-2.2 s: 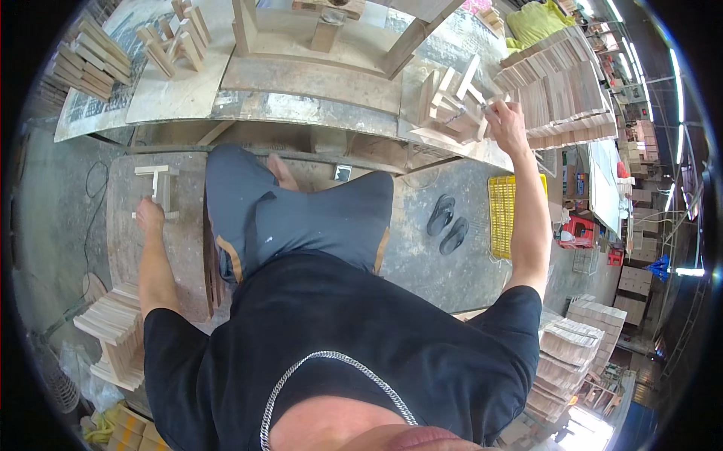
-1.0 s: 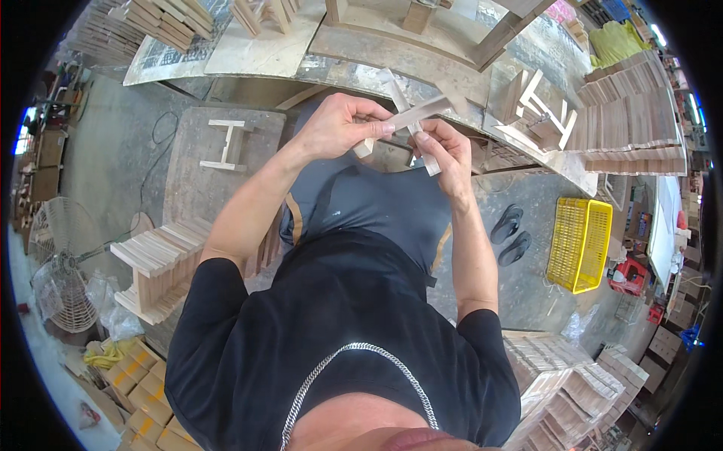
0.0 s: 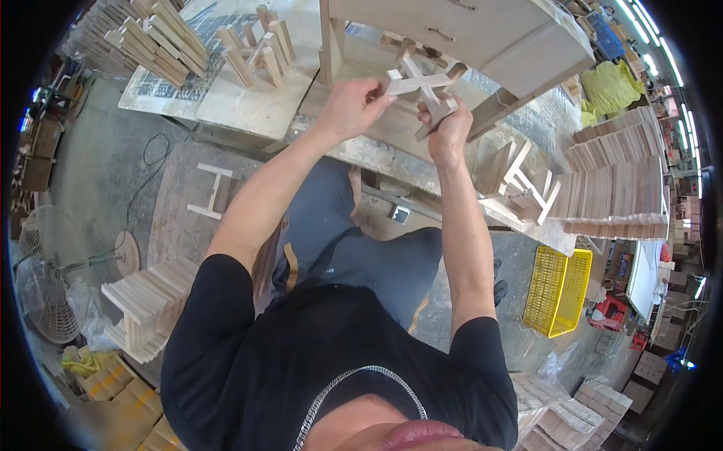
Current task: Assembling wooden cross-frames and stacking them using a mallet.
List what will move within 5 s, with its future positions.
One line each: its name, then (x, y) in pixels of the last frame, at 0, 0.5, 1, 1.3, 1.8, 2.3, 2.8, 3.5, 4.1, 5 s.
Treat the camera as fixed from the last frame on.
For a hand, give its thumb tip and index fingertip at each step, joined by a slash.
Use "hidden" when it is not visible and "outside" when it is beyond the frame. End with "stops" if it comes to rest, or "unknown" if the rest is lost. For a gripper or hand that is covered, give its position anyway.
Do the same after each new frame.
H-shaped wooden frame piece: (418, 83) (425, 65) (420, 70) (423, 61) (425, 79) (302, 83) (249, 12) (262, 52) (267, 52) hidden
H-shaped wooden frame piece: (425, 90) (434, 77) (429, 78) (433, 69) (431, 84) (311, 85) (256, 12) (267, 51) (272, 53) hidden
H-shaped wooden frame piece: (529, 183) (529, 183) (529, 183) (529, 183) (529, 183) (529, 183) (529, 183) (529, 183) (529, 183) (536, 197)
nested bundle of wooden cross-frames: (256, 51) (256, 51) (256, 51) (256, 51) (256, 51) (256, 51) (270, 56) (243, 68) (246, 61) (245, 83)
left hand: (393, 99)/(382, 91) (405, 67)/(398, 59) (399, 75)/(390, 68) (403, 70)/(393, 65) (396, 82)/(386, 77) (254, 80)/(264, 89) (263, 82)/(247, 75) (263, 99)/(237, 79) (266, 90)/(239, 81) (220, 200)/(204, 198)
right hand: (451, 94)/(435, 95) (468, 122)/(461, 125) (469, 237)/(468, 234) (474, 239)/(474, 235) (459, 226)/(463, 215) (361, 125)/(343, 104) outside (274, 30)/(288, 33) (284, 26)/(298, 40) (550, 201)/(554, 197)

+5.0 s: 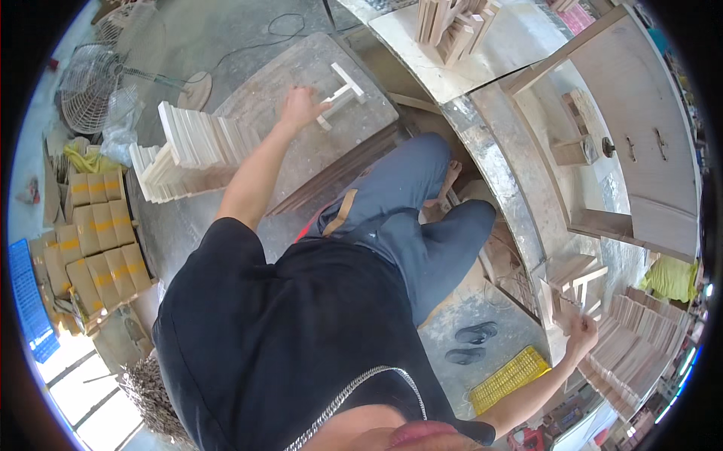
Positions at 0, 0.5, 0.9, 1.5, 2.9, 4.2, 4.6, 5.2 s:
H-shaped wooden frame piece: (337, 95) (320, 84) (296, 83) (474, 219) (493, 187) (572, 140) (569, 137) (576, 141)
H-shaped wooden frame piece: (573, 304) (583, 294) (499, 201) (473, 215) (514, 208) (584, 157) stops
left hand: (326, 104)/(312, 92) (310, 92)/(305, 88) (290, 121)/(295, 108) (450, 219)/(453, 210) (483, 190)/(475, 193) (570, 133)/(559, 118) (566, 127)/(559, 116) (570, 134)/(559, 122)
right hand: (579, 316)/(584, 316) (567, 312)/(574, 312) (493, 221)/(488, 223) (471, 238)/(466, 232) (503, 220)/(494, 217) (551, 239)/(552, 234) (502, 300)/(503, 297) (491, 296)/(496, 291)

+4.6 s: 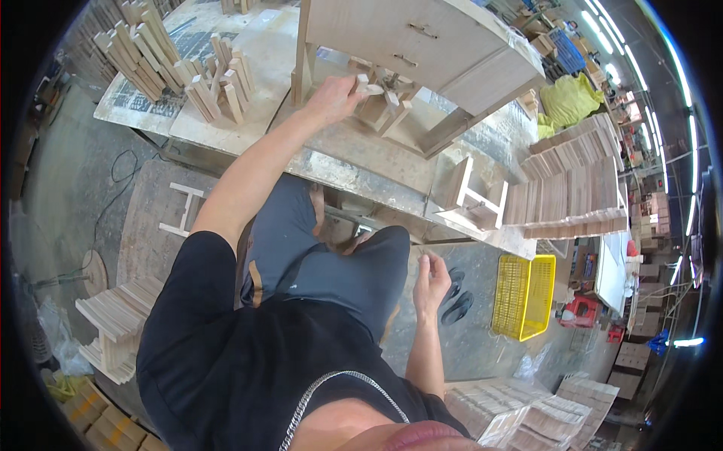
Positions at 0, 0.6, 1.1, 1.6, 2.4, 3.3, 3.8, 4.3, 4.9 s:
H-shaped wooden frame piece: (378, 92) (385, 91) (396, 99) (411, 106) (408, 124) (281, 155) (296, 160) (309, 165) (228, 76)
H-shaped wooden frame piece: (390, 101) (395, 99) (400, 107) (416, 115) (408, 129) (284, 162) (298, 167) (311, 171) (232, 81)
left hand: (365, 90)/(355, 85) (373, 91)/(359, 89) (373, 97)/(366, 92) (392, 109)/(385, 103) (371, 121)/(370, 112) (233, 158)/(252, 165) (251, 179)/(270, 183) (262, 180)/(278, 187) (169, 116)/(182, 118)
right hand: (425, 255)/(426, 251) (406, 263)/(407, 256) (402, 235)/(404, 229) (385, 242)/(385, 236) (368, 258)/(369, 251) (349, 153)/(335, 129) (322, 190)/(291, 159) (337, 198)/(328, 181) (283, 80)/(282, 60)

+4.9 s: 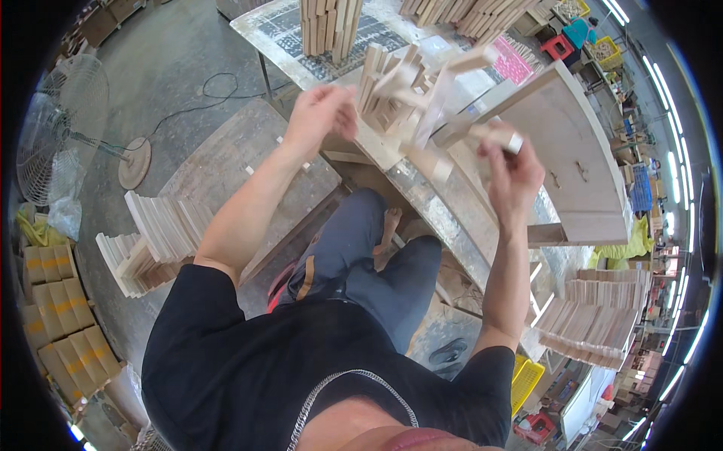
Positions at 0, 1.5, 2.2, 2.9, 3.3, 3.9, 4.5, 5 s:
H-shaped wooden frame piece: (435, 104) (407, 66) (408, 69) (410, 75) (405, 74) (402, 73) stops
H-shaped wooden frame piece: (436, 110) (410, 68) (412, 71) (413, 77) (408, 75) (405, 75) stops
left hand: (352, 91)/(355, 98) (372, 34)/(392, 52) (378, 28)/(402, 57) (375, 38)/(398, 57) (391, 106)/(360, 70) (394, 75)/(372, 49) (389, 48)/(381, 45) (386, 34)/(400, 57)
right hand: (479, 145)/(487, 128) (444, 63)/(452, 61) (447, 63)/(451, 62) (446, 73)/(448, 67) (446, 75)/(453, 71) (455, 60)/(456, 63) (446, 61)/(450, 71) (445, 62)/(450, 71)

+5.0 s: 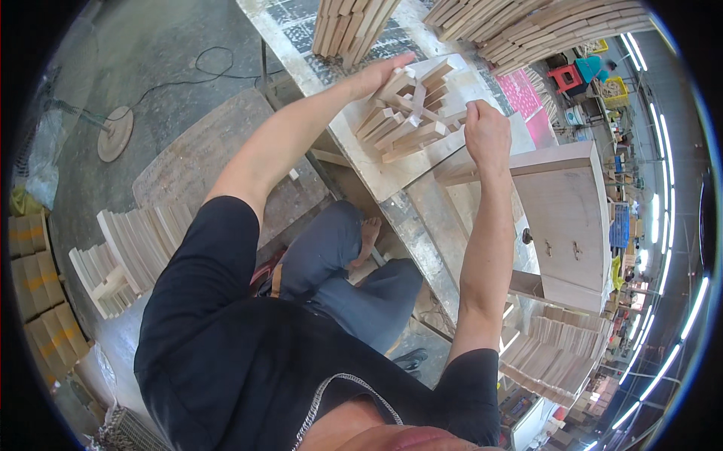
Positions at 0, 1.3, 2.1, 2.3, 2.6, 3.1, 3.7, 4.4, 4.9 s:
nested bundle of wooden cross-frames: (404, 113) (409, 109) (375, 85) (401, 107) (403, 113) (389, 108) hidden hidden outside
left hand: (413, 53)/(420, 80) (396, 148)/(367, 98) (378, 128)/(357, 103) (385, 135)/(364, 96) (381, 144)/(363, 108) (367, 145)/(342, 105) unknown
right hand: (472, 102)/(472, 111) (411, 130)/(419, 119) (487, 358)/(495, 352) (456, 343)/(462, 338) (424, 318)/(429, 311) (382, 265)/(387, 255) (346, 18)/outside (353, 11)/outside (361, 16)/outside

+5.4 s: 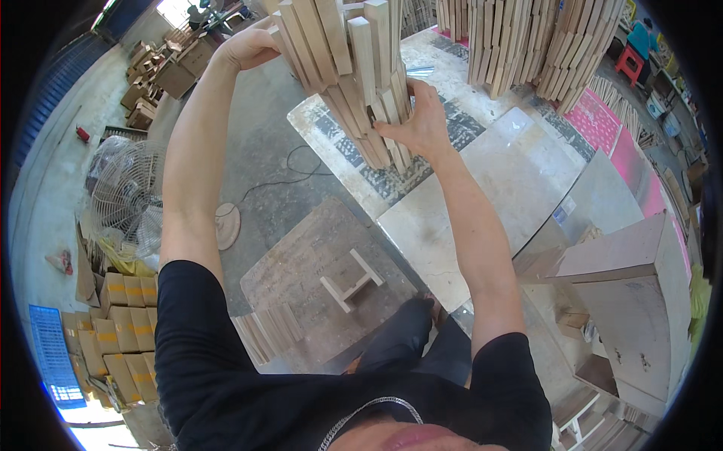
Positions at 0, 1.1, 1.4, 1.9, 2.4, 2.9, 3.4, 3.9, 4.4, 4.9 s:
nested bundle of wooden cross-frames: (337, 39) (358, 45) (360, 42) (368, 15) (370, 9) (359, 10) (359, 36) (329, 35) (335, 42) (340, 50)
left hand: (285, 43)/(307, 19) (310, 37)/(332, 18) (312, 30)/(335, 12) (322, 25)/(337, 15) (327, 24)/(334, 6) (325, 38)/(329, 10) (312, 50)/(329, 32) (290, 53)/(316, 43) (291, 46)/(315, 37) (296, 53)/(320, 41)
right hand: (381, 125)/(407, 84) (389, 122)/(411, 83) (389, 122)/(410, 83) (392, 121)/(411, 83) (399, 118)/(417, 80) (398, 118)/(415, 82) (391, 120)/(411, 81) (386, 126)/(407, 82) stops

